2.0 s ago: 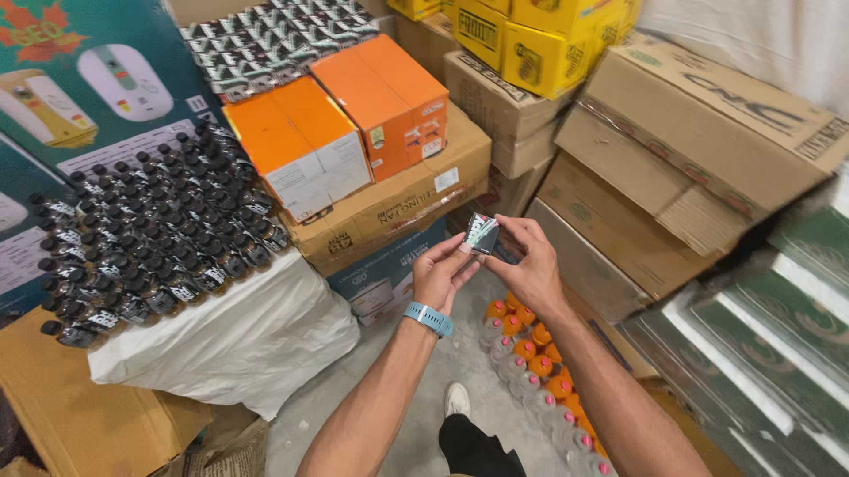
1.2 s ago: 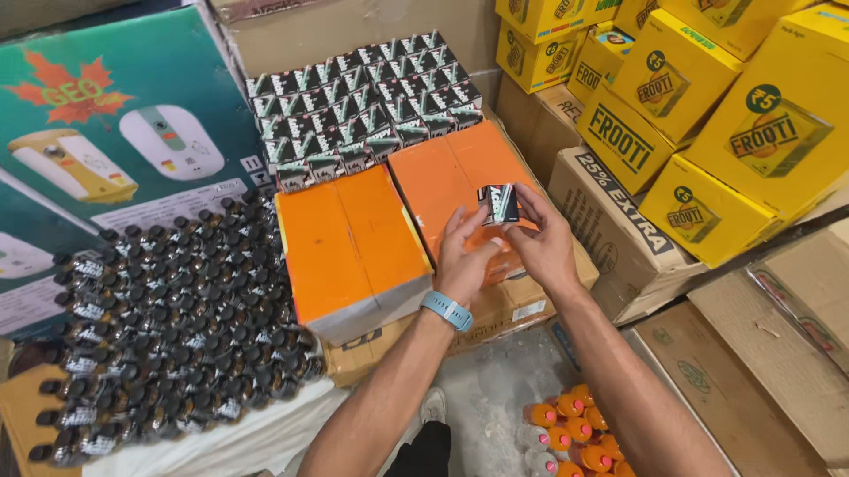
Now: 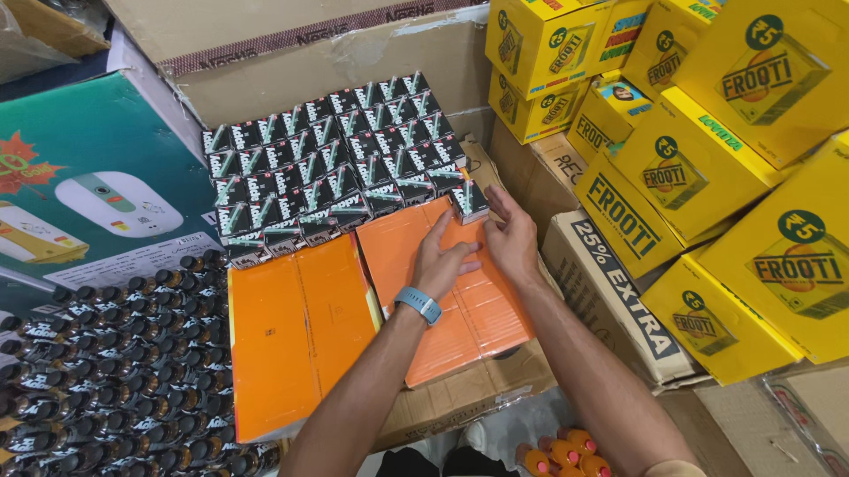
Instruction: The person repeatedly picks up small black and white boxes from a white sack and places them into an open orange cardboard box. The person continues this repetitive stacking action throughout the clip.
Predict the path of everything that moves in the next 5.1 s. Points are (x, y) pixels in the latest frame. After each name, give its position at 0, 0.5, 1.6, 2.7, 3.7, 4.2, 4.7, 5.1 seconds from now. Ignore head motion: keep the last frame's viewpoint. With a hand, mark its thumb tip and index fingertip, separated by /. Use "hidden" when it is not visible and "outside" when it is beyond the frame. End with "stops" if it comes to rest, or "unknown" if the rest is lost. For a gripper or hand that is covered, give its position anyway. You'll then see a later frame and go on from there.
left hand: (466, 252)/(448, 214) (473, 293)/(472, 231) outside unknown
right hand: (489, 224)/(489, 184) (525, 276)/(535, 223) outside unknown

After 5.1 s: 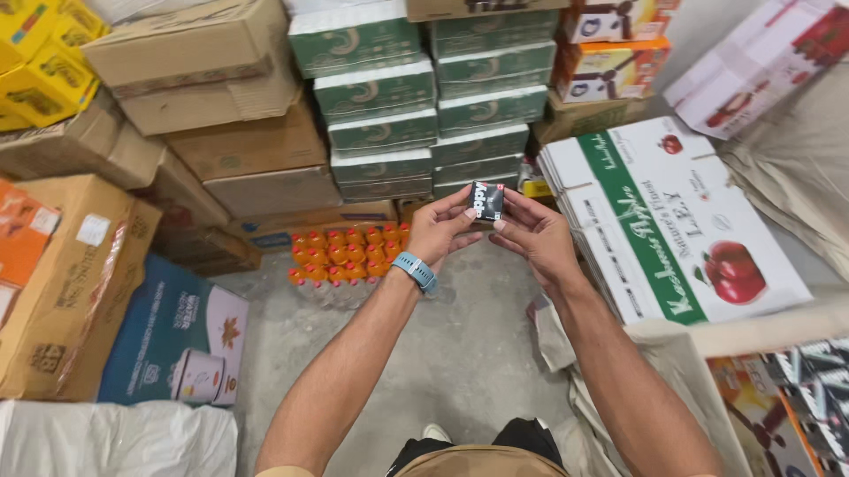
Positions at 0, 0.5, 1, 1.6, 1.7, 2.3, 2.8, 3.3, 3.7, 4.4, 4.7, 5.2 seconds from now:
small black and white Appy carton: (487, 201) (210, 203) (49, 212) outside outside outside outside outside stops
left hand: (478, 212)/(469, 187) (217, 215)/(204, 201) (58, 219)/(39, 219) outside outside outside outside outside outside (272, 268)/(304, 205) (445, 365)/(502, 303) outside
right hand: (491, 227)/(503, 190) (225, 219)/(221, 186) (73, 216)/(65, 199) outside outside outside outside outside (27, 189)/(7, 151) (363, 301)/(390, 244) (561, 460)/(623, 419) outside

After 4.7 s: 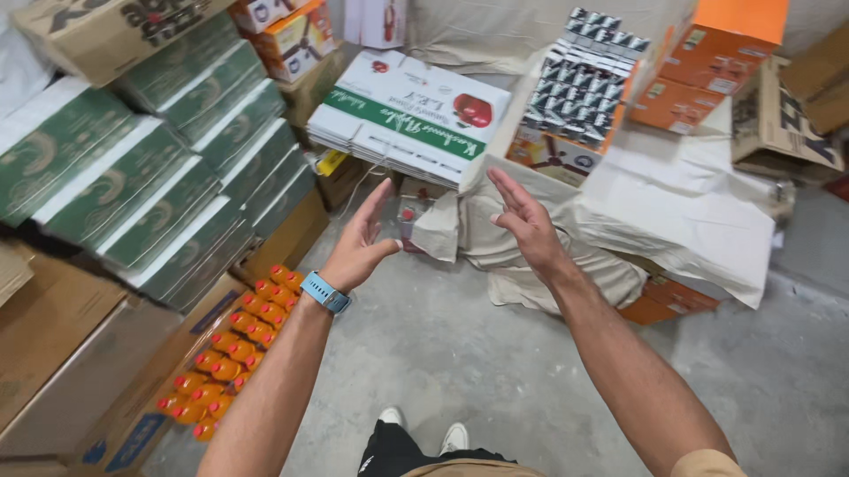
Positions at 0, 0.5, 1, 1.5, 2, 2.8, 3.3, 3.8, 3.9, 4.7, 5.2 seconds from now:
small black and white Appy carton: (637, 45) (637, 45) (637, 45) (637, 45) (632, 49) (585, 48) (464, 120) (268, 276) (208, 325) outside outside
left hand: (397, 247)/(388, 178) (558, 164)/(567, 103) (594, 107)/(612, 67) (620, 96)/(616, 71) (625, 75)/(609, 66) (571, 58)/(557, 55) (457, 134)/(438, 126) (274, 289)/(243, 289) (212, 338)/(180, 343) outside outside
right hand: (495, 221)/(494, 169) (644, 177)/(662, 136) (659, 114)/(675, 87) (638, 89)/(650, 72) (623, 73)/(637, 46) (579, 71)/(580, 43) (475, 142)/(459, 104) (301, 284)/(254, 255) (243, 329)/(185, 306) outside outside

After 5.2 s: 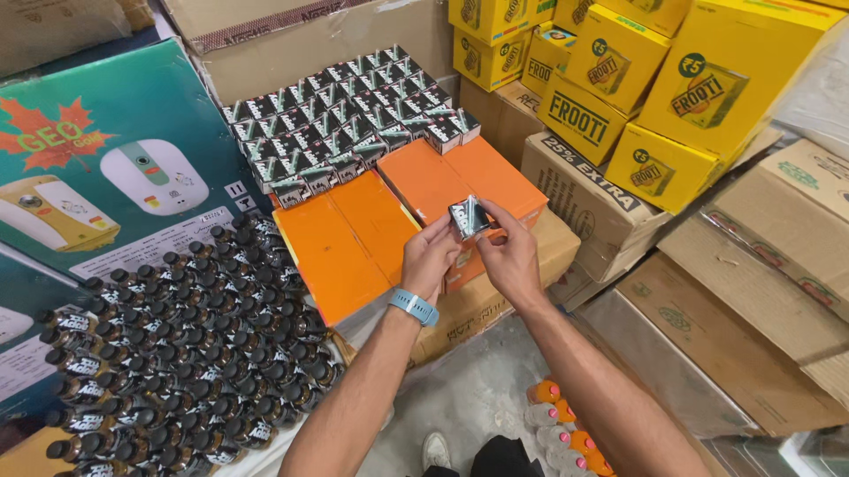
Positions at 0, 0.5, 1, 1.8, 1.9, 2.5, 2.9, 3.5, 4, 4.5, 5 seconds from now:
small black and white Appy carton: (468, 217) (431, 172) (417, 155) (426, 151) stops
left hand: (464, 243)/(452, 213) (445, 208)/(425, 176) (435, 191)/(406, 162) (428, 183)/(409, 143) (426, 188)/(416, 147) (545, 285)/(585, 238) outside unknown
right hand: (475, 239)/(481, 197) (451, 185)/(439, 173) (436, 163)/(429, 161) (442, 169)/(436, 153) (445, 172)/(439, 152) (597, 307)/(625, 266) outside unknown

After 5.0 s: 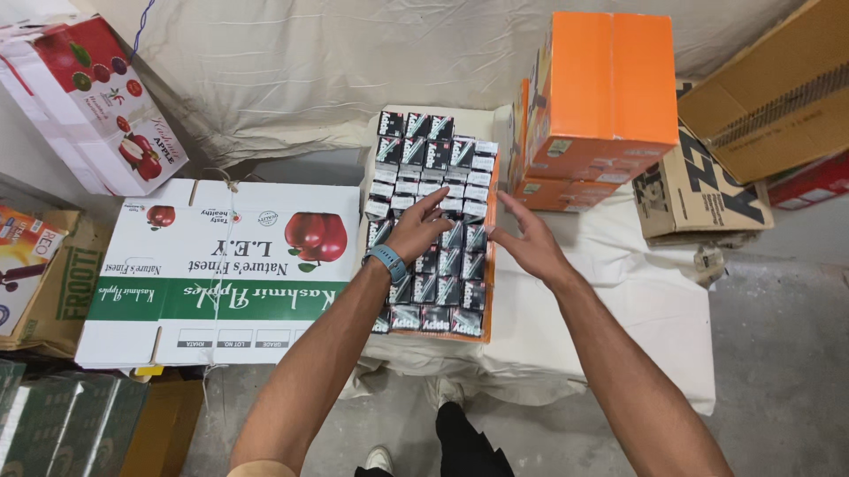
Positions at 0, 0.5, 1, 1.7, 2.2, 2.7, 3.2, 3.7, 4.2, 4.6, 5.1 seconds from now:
small black and white Appy carton: (462, 154) (456, 150) (454, 165) (285, 251) outside outside hidden hidden hidden hidden hidden
left hand: (452, 223)/(448, 186) (458, 183)/(443, 151) (439, 176)/(430, 163) (282, 272)/(263, 245) outside outside unknown
right hand: (486, 231)/(497, 191) (460, 183)/(469, 144) (459, 190)/(472, 156) (309, 278)/(285, 225) outside outside unknown

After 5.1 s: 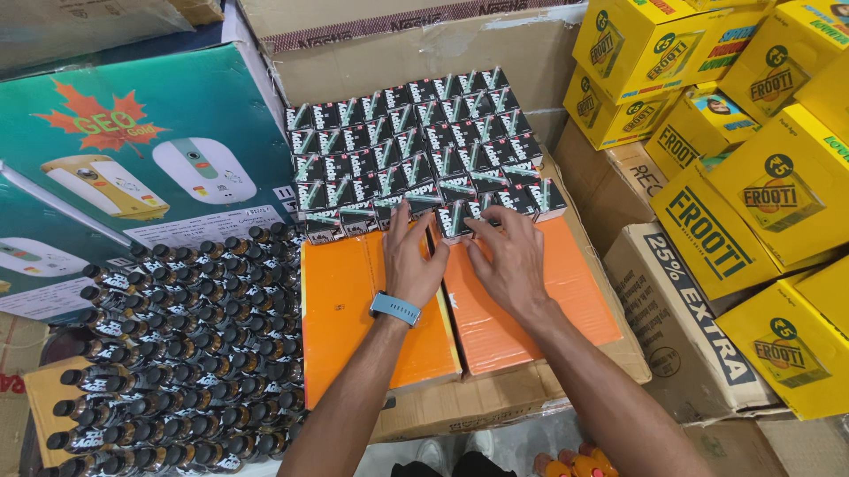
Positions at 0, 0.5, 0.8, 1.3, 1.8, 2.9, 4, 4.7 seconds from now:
small black and white Appy carton: (456, 220) (470, 209) (470, 209) (470, 209) hidden hidden hidden hidden
left hand: (444, 242)/(430, 214) (467, 276)/(473, 213) (473, 338)/(516, 280) outside unknown
right hand: (470, 242)/(469, 226) (536, 277)/(558, 228) (577, 382)/(627, 338) outside unknown

